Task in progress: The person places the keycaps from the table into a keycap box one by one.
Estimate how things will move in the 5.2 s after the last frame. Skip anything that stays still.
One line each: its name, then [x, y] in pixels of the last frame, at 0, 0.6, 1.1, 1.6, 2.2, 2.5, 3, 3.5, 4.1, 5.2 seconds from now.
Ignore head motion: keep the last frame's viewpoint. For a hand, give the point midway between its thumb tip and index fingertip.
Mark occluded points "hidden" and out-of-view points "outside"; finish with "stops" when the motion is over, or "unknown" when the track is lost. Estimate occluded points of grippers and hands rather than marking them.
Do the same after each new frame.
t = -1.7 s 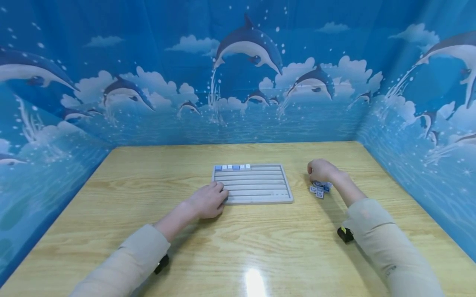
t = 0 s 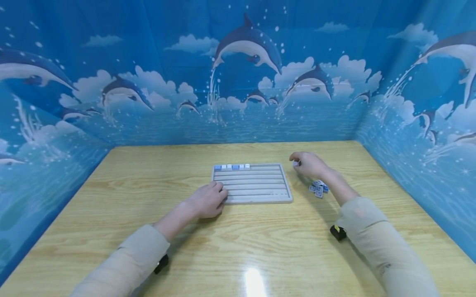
white keycap: [295, 164] [281, 164] [271, 162] [266, 163] [261, 163] [260, 163] [257, 163] [255, 164] stops
right hand: [292, 163] [279, 165] [268, 165] [263, 165] [258, 163] [257, 163] [255, 162] [254, 166] stops

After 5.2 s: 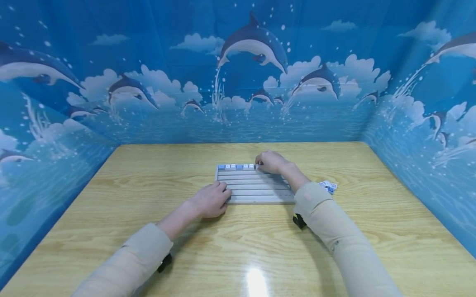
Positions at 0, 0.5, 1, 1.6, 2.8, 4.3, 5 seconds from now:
white keycap: hidden hidden hidden hidden hidden [316, 179] [315, 169]
right hand: [255, 168] [255, 168] [254, 167] [254, 167] [271, 164] [324, 182] [314, 169]

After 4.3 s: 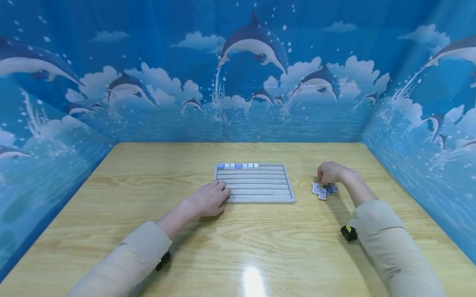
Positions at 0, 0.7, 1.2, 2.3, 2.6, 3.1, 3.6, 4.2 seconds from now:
white keycap: [315, 179] [314, 169] [296, 172] [278, 170] stops
right hand: [323, 182] [313, 169] [294, 172] [274, 171] stops

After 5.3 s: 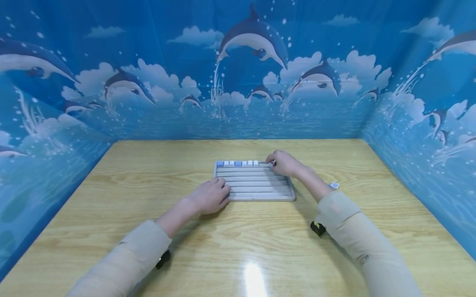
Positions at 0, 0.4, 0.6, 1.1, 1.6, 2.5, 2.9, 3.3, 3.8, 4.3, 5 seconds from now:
white keycap: [272, 163] [271, 164] [270, 163] [268, 161] [263, 163] stops
right hand: [268, 166] [268, 165] [268, 164] [266, 162] [262, 164] [261, 165] [261, 165] [260, 164] [258, 164] [259, 164] [268, 162]

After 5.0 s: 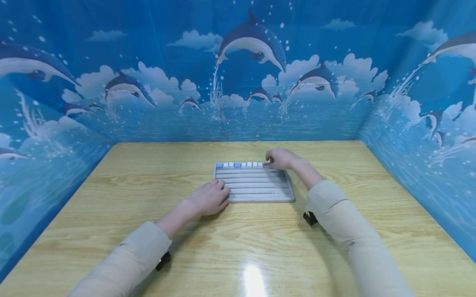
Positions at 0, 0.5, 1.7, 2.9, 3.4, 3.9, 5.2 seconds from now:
white keycap: hidden [315, 184] hidden [301, 166] [296, 165] [286, 162] [269, 163]
right hand: [267, 163] [288, 162] [311, 181] [299, 167] [295, 165] [285, 162] [269, 165]

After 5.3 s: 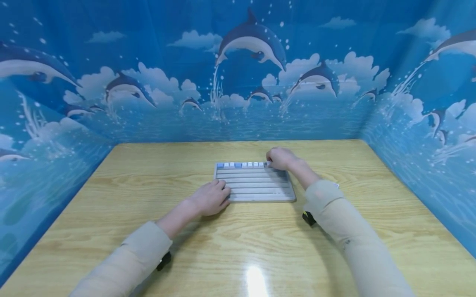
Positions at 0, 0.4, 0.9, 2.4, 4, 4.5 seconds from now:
right hand: [269, 165] [267, 165] [266, 166] [267, 166] [334, 184] [334, 186]

